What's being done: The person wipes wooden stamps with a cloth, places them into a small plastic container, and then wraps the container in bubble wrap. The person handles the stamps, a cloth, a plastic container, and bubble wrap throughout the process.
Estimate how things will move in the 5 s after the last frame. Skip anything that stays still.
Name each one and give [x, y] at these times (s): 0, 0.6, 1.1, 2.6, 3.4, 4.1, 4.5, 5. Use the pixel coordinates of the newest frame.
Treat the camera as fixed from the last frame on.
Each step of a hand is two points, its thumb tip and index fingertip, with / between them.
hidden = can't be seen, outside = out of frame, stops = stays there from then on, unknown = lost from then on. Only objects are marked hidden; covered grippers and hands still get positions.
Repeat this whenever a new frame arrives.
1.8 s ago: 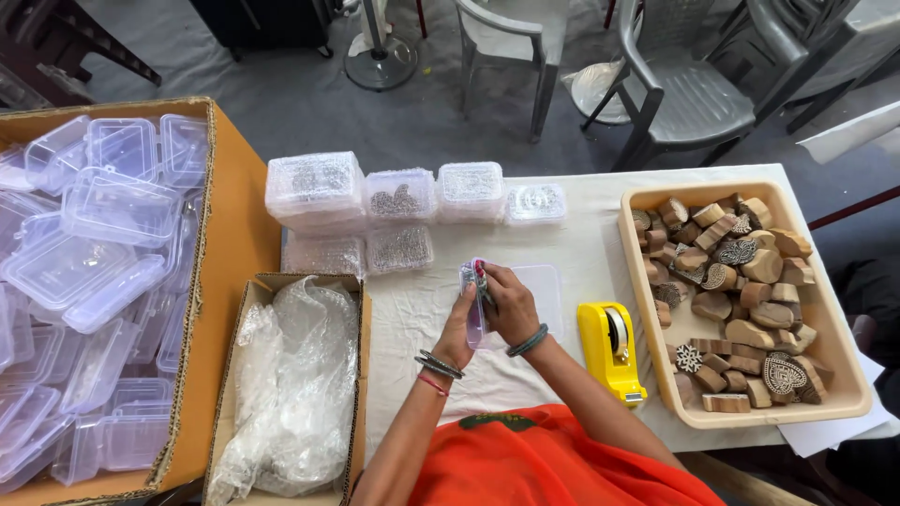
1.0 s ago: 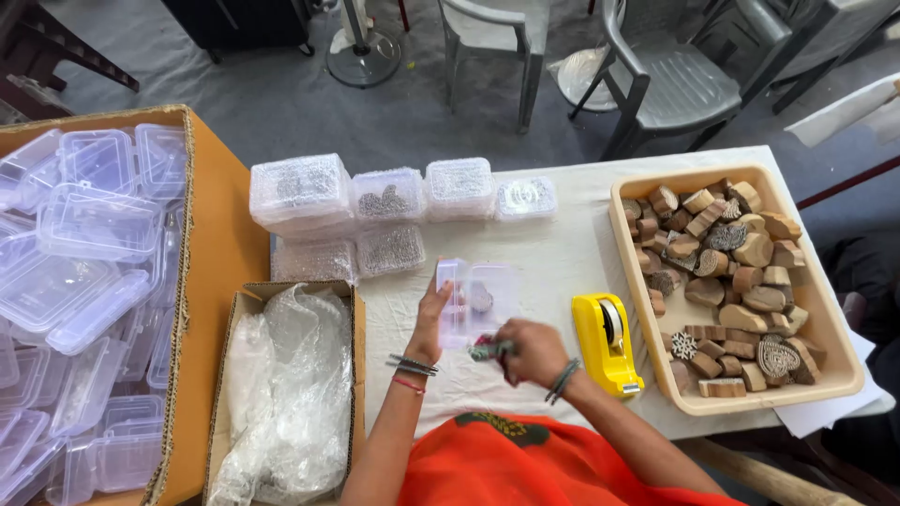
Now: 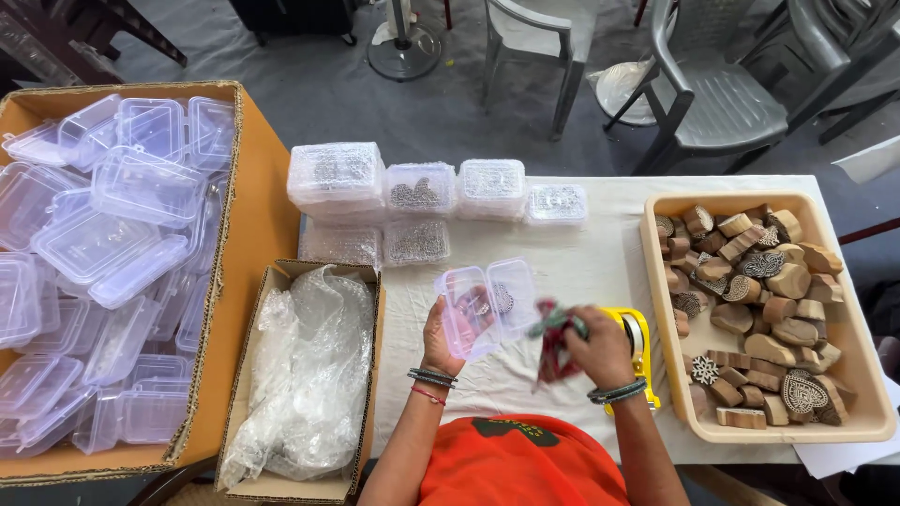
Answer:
small clear hinged plastic container: [485, 306] [513, 336] [528, 332] [488, 316] [502, 298] [534, 347] [509, 315] [514, 293]
red and green patterned cloth: [555, 337] [495, 356] [592, 300] [520, 292] [593, 330] [500, 331] [522, 314] [487, 334]
left hand: [443, 298]/[454, 271] [458, 312]/[478, 299] [494, 316]/[506, 337] [461, 310]/[460, 339] [466, 320]/[456, 297] [492, 330]/[478, 293] [469, 315]/[465, 299] [479, 320]/[476, 300]
right hand: [562, 336]/[558, 317] [483, 371]/[493, 351] [594, 317]/[601, 303] [532, 310]/[533, 281] [596, 331]/[602, 314] [509, 352]/[508, 329] [537, 338]/[536, 313] [489, 339]/[483, 305]

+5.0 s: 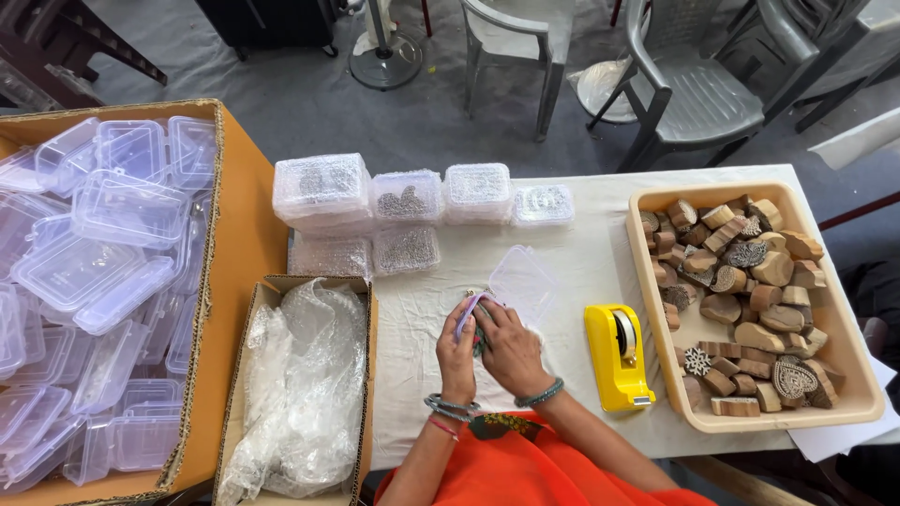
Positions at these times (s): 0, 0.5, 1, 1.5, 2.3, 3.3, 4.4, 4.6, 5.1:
small clear hinged plastic container: [506, 292] [501, 309] [486, 323] [489, 353] [433, 306] [456, 299] [492, 274] stops
red and green patterned cloth: [481, 335] [478, 359] [495, 367] [520, 312] [542, 340] stops
bird-shaped carved wooden stamp: [470, 297] [470, 297] [470, 297] [470, 297] hidden [443, 322] [474, 291] stops
rounded leaf-shaped carved wooden stamp: [492, 297] [492, 297] [492, 297] [492, 297] [492, 297] [492, 297] [542, 305] [534, 287] [493, 282]
left hand: [472, 320]/[469, 301] [469, 307]/[471, 296] [461, 308]/[460, 299] [468, 320]/[475, 308] [394, 334]/[394, 317] [429, 338]/[424, 320] [461, 305]/[458, 296] [468, 306]/[465, 297] [477, 307]/[465, 287]
right hand: [482, 339]/[476, 305] [491, 368]/[470, 342] [516, 371]/[494, 358] [528, 320]/[520, 296] [469, 315]/[459, 297] [445, 334]/[438, 305] [532, 321]/[545, 289] [531, 305]/[547, 274] [506, 304]/[506, 272]

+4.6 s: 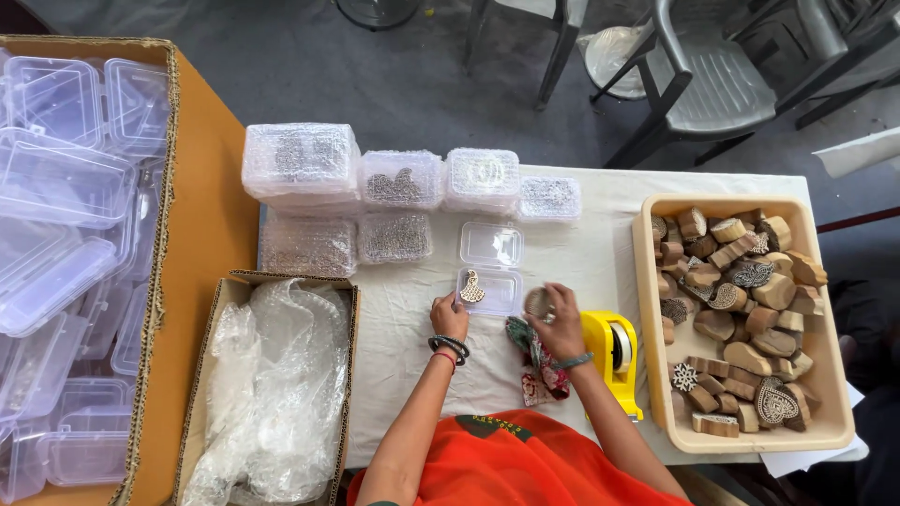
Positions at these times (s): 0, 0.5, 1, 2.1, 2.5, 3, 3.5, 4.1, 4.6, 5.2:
small clear hinged plastic container: [489, 271] [490, 270] [491, 264] [488, 288] [490, 293] [492, 288] [494, 287] [486, 286] stops
rounded leaf-shaped carved wooden stamp: [539, 302] [495, 290] [499, 286] [497, 290] [500, 293] [502, 290] [504, 289] [495, 288] stops
left hand: [459, 302]/[456, 291] [470, 308]/[460, 284] [481, 304]/[474, 276] [463, 290]/[449, 286] [462, 299]/[449, 285] [471, 294]/[459, 278] [474, 297]/[466, 275] [464, 297]/[451, 275] [468, 315]/[463, 275] [466, 312]/[465, 264]
right hand: [529, 315]/[550, 284] [502, 308]/[506, 275] [496, 305]/[502, 287] [512, 304]/[511, 287] [517, 302]/[529, 282] [517, 297]/[524, 280] [519, 297]/[518, 285] [507, 301]/[516, 283] [502, 315]/[514, 271] [501, 317]/[510, 260]

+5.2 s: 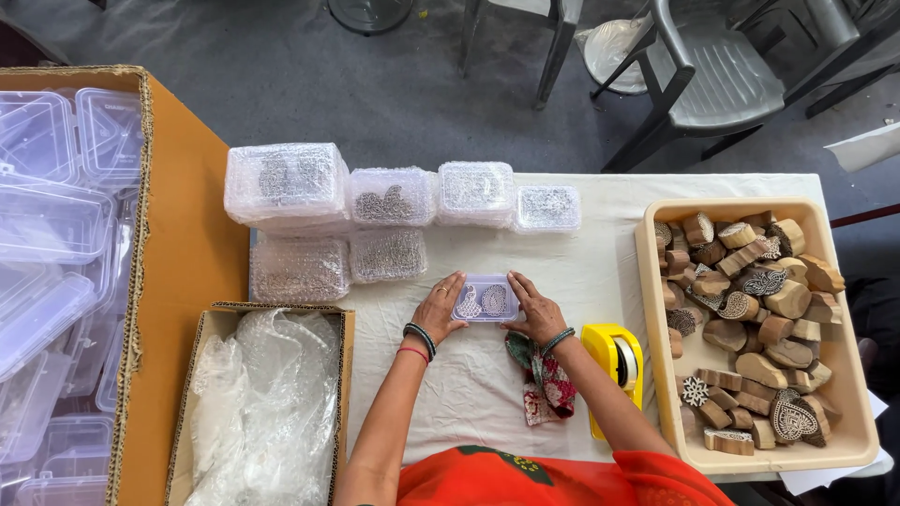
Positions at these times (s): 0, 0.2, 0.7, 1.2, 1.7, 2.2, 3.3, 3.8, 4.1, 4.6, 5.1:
sheet of bubble wrap: hidden hidden hidden hidden hidden hidden [258, 403] [272, 373] [319, 356] [355, 368] [552, 334]
pile of crumpled bubble wrap: [264, 410] [264, 410] [264, 410] [264, 410] [289, 396] [288, 404] [262, 419] [250, 452] [286, 411] [293, 404] [293, 391]
left hand: [466, 326]/[463, 277] [466, 326]/[462, 281] [470, 332]/[463, 285] [478, 339]/[464, 296] [259, 441]/[225, 416] [162, 430]/[171, 430] [186, 382]/[175, 364] [304, 404]/[245, 365] [294, 388]/[281, 350] [276, 400]/[272, 369] [263, 393]/[265, 377]
right hand: [502, 329]/[509, 271] [503, 327]/[511, 273] [501, 334]/[511, 274] [486, 327]/[496, 286] [476, 349]/[475, 306] [485, 346]/[474, 304] [488, 345]/[477, 302] [309, 362]/[319, 362] [352, 339]/[354, 348] [437, 313]/[429, 320] [593, 240]/[570, 235]

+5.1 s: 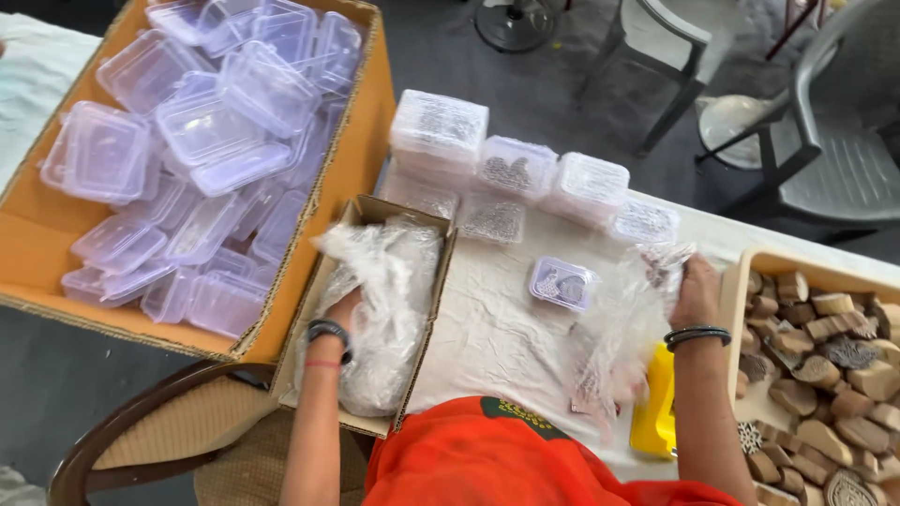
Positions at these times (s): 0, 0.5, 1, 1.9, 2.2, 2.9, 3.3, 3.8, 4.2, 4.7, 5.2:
sheet of bubble wrap: [626, 323] [573, 305] [556, 313] [552, 335] [551, 331] [552, 339] [543, 327] [548, 329] [573, 336] [561, 344] [562, 325]
pile of crumpled bubble wrap: [377, 309] [360, 315] stops
left hand: [357, 300]/[359, 290] [414, 286]/[400, 258] [537, 295]/[527, 244] [543, 251]/[535, 252] [521, 249]/[501, 258] [536, 279]/[539, 274] [513, 259]/[506, 255] [514, 285]/[528, 253] [593, 333]/[581, 323] [568, 319]/[566, 312] [563, 275]/[569, 271]
right hand: [690, 246]/[668, 239] [644, 253]/[623, 245] [617, 271]/[604, 269] [619, 327]/[628, 306] [633, 309]/[631, 318] [597, 328]/[598, 315] [623, 317]/[621, 307] [634, 320]/[628, 330] [635, 305]/[629, 305] [723, 358]/[724, 356] [688, 441]/[694, 435]

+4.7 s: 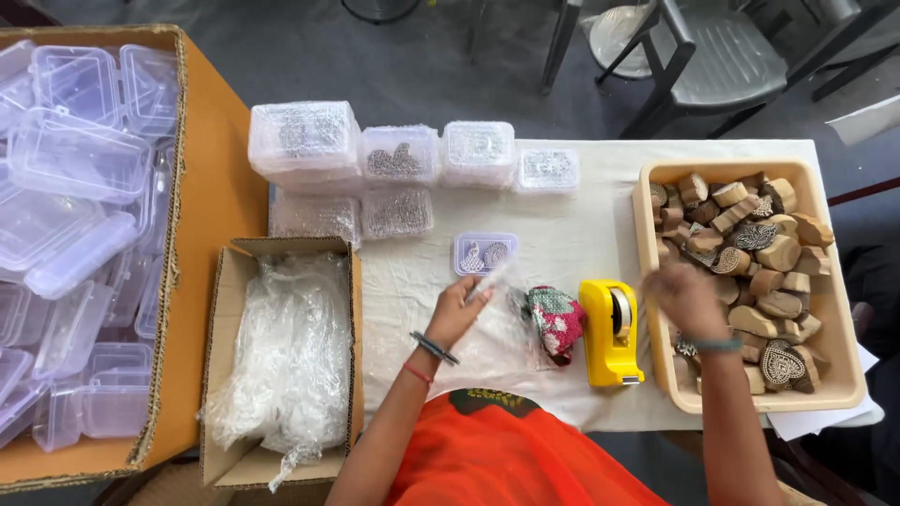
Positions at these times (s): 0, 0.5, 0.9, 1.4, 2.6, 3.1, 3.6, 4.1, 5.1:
sheet of bubble wrap: [492, 320] [490, 300] [469, 288] [478, 293] [481, 294] [485, 275] [478, 258] [485, 243] [493, 250]
left hand: [492, 294]/[490, 287] [477, 249]/[482, 243] [443, 230]/[443, 231] [428, 237]/[422, 241] [482, 239]/[481, 245] [464, 216]/[458, 221] [409, 213]/[409, 222] [416, 225]/[413, 229] [420, 233]/[417, 237]
right hand: [647, 282]/[648, 280] [635, 371]/[641, 361] [513, 322]/[510, 307] [553, 310]/[546, 290] [521, 268]/[521, 273] [531, 271]/[533, 278] [563, 233]/[563, 240] [559, 198]/[560, 207] [571, 241]/[589, 234]

